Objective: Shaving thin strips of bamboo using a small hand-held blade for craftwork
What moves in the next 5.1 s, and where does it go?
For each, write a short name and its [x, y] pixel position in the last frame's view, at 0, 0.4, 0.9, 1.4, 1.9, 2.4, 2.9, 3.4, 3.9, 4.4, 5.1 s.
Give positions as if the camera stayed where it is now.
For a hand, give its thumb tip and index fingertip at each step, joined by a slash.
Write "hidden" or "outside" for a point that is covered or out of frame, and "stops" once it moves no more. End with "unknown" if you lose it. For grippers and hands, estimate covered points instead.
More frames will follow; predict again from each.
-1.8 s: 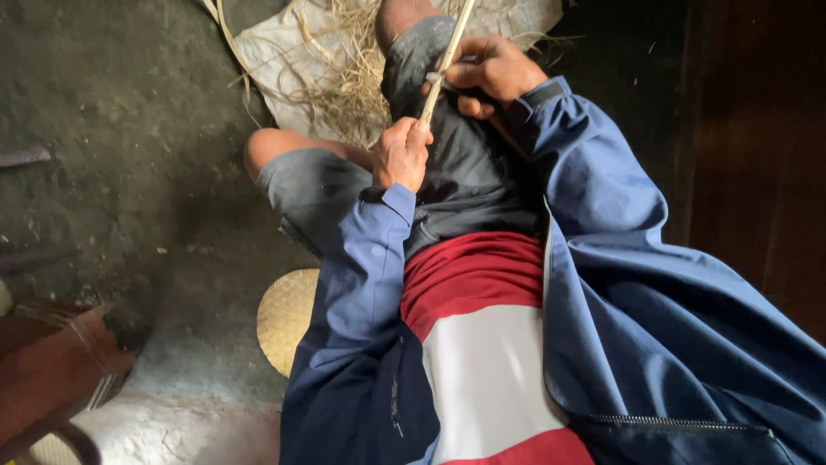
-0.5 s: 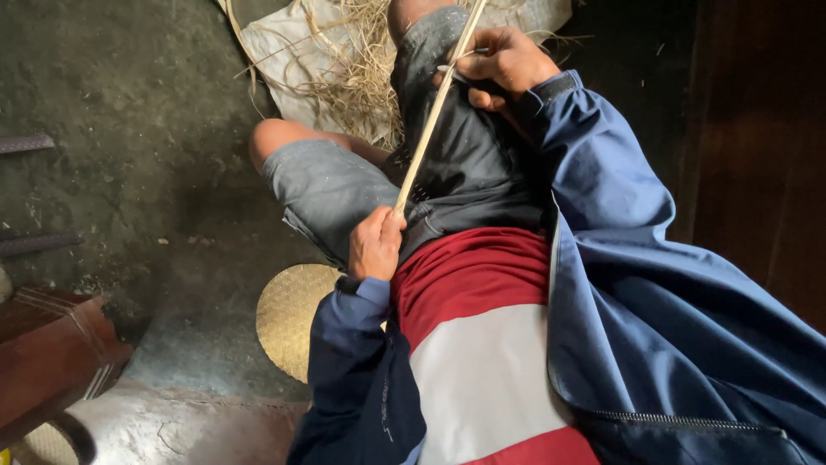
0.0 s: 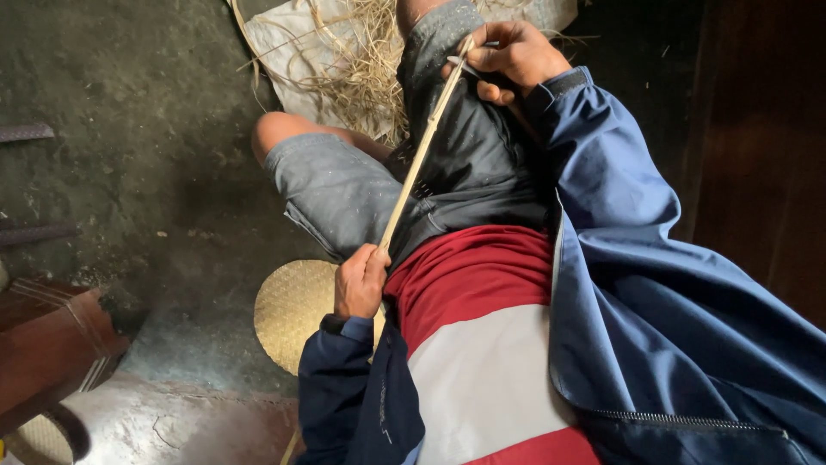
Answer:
long bamboo strip: [416, 168] [404, 167] [449, 63] [465, 41] [468, 51] [456, 81] [456, 84] [444, 112] [428, 143] [416, 165] [399, 133]
small wooden-handled knife: [488, 80] [557, 78] [508, 92] [493, 95] [495, 88] [494, 87] [494, 83] [493, 86] [494, 87] [491, 87] [531, 80]
left hand: [381, 252]/[385, 270] [370, 257]/[375, 273] [432, 108]/[435, 121] [449, 78]/[454, 92] [446, 101]/[450, 115] [431, 144]/[435, 157] [429, 153]/[431, 167] [409, 192]/[411, 207] [393, 222]/[395, 239] [383, 242]/[383, 260] [372, 237]/[360, 257]
right hand: [468, 60]/[471, 60] [556, 35]/[552, 22] [475, 60]/[461, 48] [471, 72]/[453, 56] [472, 71]/[461, 62] [473, 69]/[459, 62] [472, 69]/[460, 61] [475, 69]/[458, 60] [473, 68]/[460, 61] [471, 66]/[465, 59] [516, 18]/[507, 14]

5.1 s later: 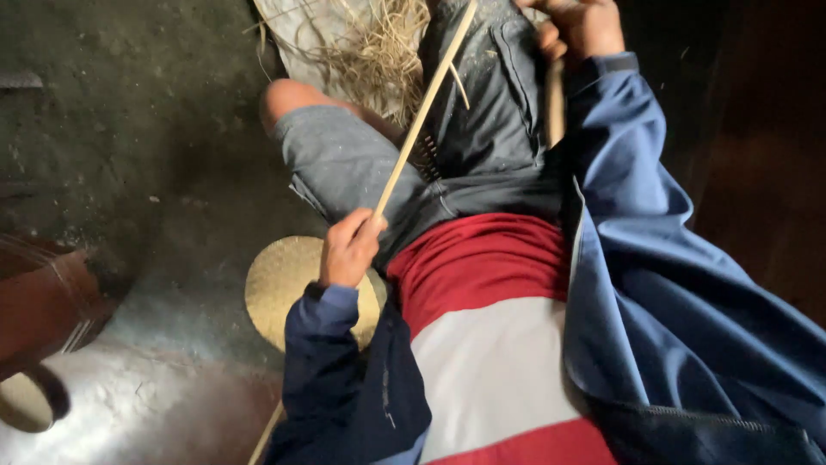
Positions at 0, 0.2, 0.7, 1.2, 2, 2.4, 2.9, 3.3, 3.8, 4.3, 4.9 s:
long bamboo strip: [418, 124] [435, 92] [472, 64] [506, 38] [507, 43] [490, 74] [481, 93] [471, 104] stops
small wooden-handled knife: [555, 80] [545, 89] [534, 97] [523, 100] [523, 98] [528, 88] [527, 95] [524, 93] [525, 93] [524, 87] [518, 94]
left hand: [382, 228]/[369, 247] [406, 179]/[401, 191] [448, 124]/[456, 127] [490, 82]/[475, 105] [478, 89]/[469, 121] [452, 132]/[446, 162] [432, 167]/[426, 194] [431, 173]/[429, 193] [431, 174]/[434, 186] [424, 183]/[428, 204] [427, 180]/[429, 202]
right hand: [546, 15]/[536, 11] [537, 26]/[538, 10] [508, 66]/[491, 53] [501, 68]/[491, 61] [503, 73]/[497, 57] [507, 70]/[500, 52] [507, 71]/[503, 58] [504, 73]/[498, 57] [505, 71]/[499, 55] [502, 70]/[492, 51] [499, 74]/[491, 56]

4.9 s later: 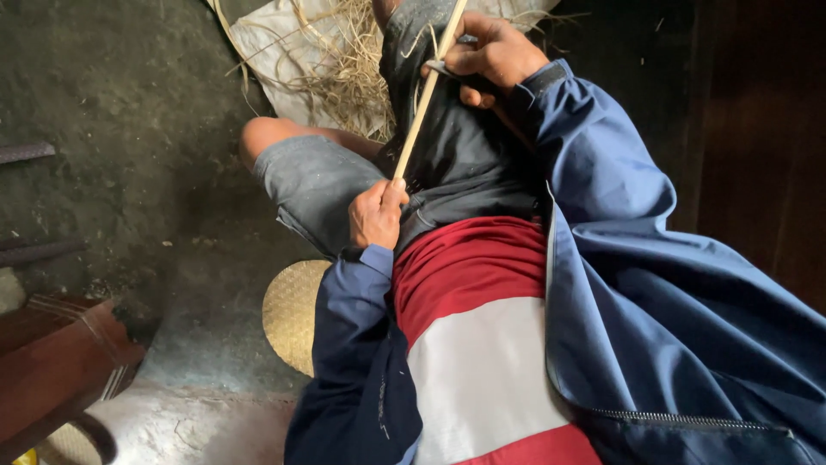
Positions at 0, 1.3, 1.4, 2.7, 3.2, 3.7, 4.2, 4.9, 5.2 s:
long bamboo strip: [425, 103] [399, 158] [396, 159] [445, 37] [443, 44] [445, 48] [445, 37] stops
left hand: [397, 182]/[404, 203] [366, 248]/[373, 268] [365, 250]/[371, 270] [437, 86]/[429, 92] [441, 87]/[423, 66] [415, 108]/[412, 96] [427, 83]/[423, 97] [441, 76]/[437, 85] [447, 77]/[435, 88]

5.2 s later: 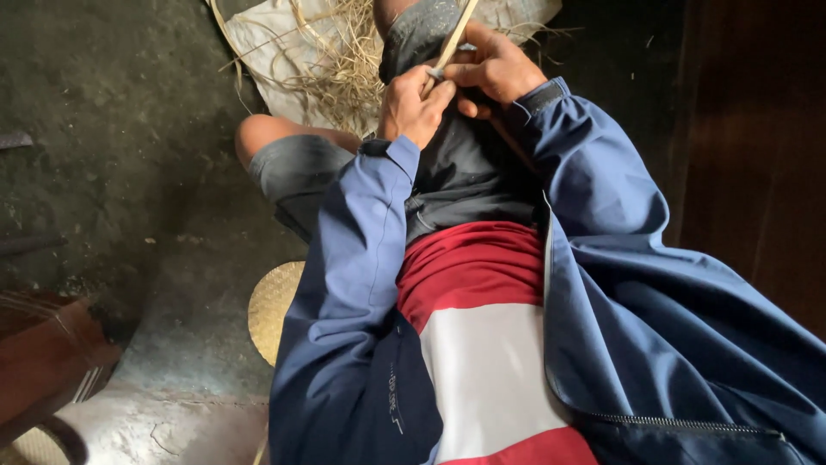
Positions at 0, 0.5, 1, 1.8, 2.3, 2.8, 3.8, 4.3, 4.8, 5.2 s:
long bamboo strip: [452, 44] [450, 46] [450, 45] [444, 47] [441, 50] [419, 48] [443, 53] stops
left hand: [451, 85]/[438, 95] [452, 72]/[430, 106] [451, 83]/[441, 95] [448, 81]/[435, 94] [453, 78]/[429, 109] [406, 90]/[419, 91] [445, 93]/[432, 97] [444, 84]/[418, 112] [444, 95]/[427, 109] [447, 91]/[414, 122]
right hand: [445, 75]/[439, 52] [446, 62]/[450, 53] [444, 72]/[436, 58] [444, 71]/[440, 60] [452, 66]/[445, 62] [448, 87]/[443, 90] [446, 81]/[442, 74] [447, 75]/[435, 80] [446, 85]/[437, 79] [448, 80]/[439, 87]

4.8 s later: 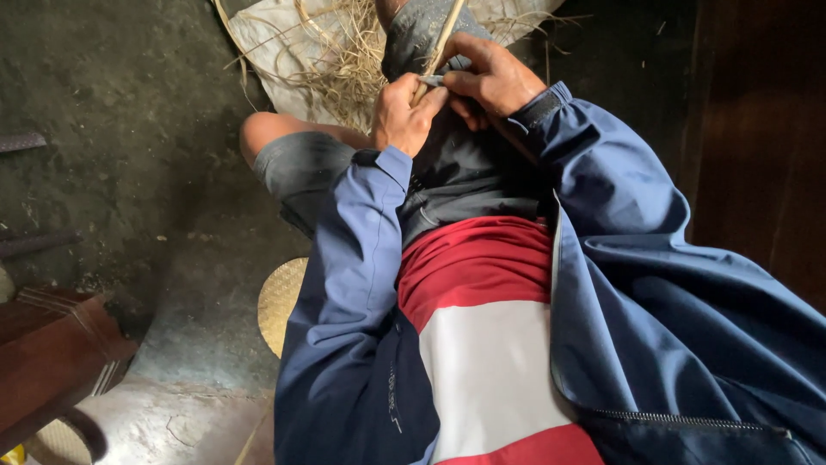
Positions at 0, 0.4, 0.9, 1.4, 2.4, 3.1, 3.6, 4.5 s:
long bamboo strip: [439, 49] [441, 45] [431, 52] [438, 51] [411, 47] [427, 57] [429, 54] [433, 51]
small wooden-handled knife: [467, 101] [469, 97] [466, 107] [466, 106] [486, 92] [454, 50] [447, 56] [437, 77]
left hand: [444, 89]/[428, 104] [447, 85]/[415, 118] [436, 100]/[428, 103] [437, 100]/[423, 111] [407, 95]/[413, 95] [444, 90]/[409, 115] [448, 85]/[408, 112] [451, 96]/[432, 100]
right hand: [445, 80]/[436, 73] [448, 74]/[439, 82] [445, 86]/[427, 78] [443, 86]/[435, 79] [446, 87]/[451, 76] [441, 51]/[459, 65] [442, 66]/[452, 73] [438, 98]/[452, 96]

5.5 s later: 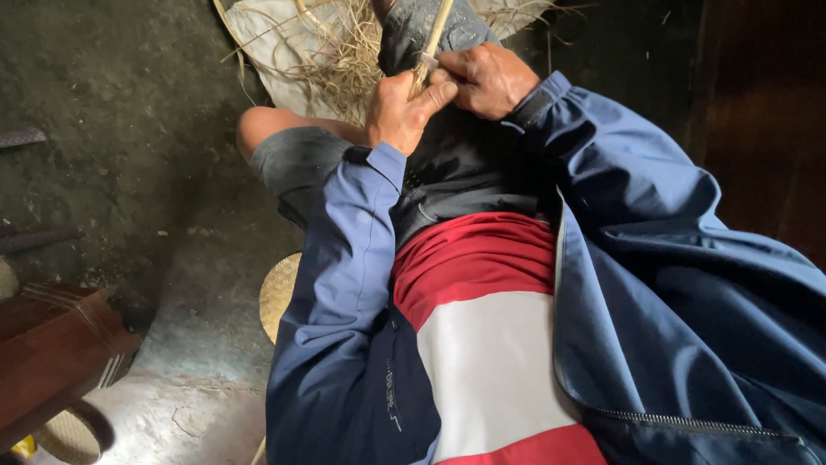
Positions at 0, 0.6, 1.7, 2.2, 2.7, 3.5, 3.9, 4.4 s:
small wooden-handled knife: [441, 68] [448, 47] [440, 62] [443, 81] [460, 44] [444, 63] [441, 80] [460, 48]
left hand: [453, 88]/[413, 107] [453, 83]/[411, 111] [454, 87]/[437, 93] [456, 100]/[431, 100] [443, 83]/[409, 112] [456, 93]/[424, 104] [460, 96]/[436, 104] [459, 88]/[421, 114]
right hand: [446, 84]/[460, 89] [444, 63]/[457, 63] [447, 83]/[456, 89] [443, 95]/[467, 100] [444, 54]/[468, 70] [446, 78]/[460, 87] [442, 99]/[466, 94] [446, 60]/[465, 69]

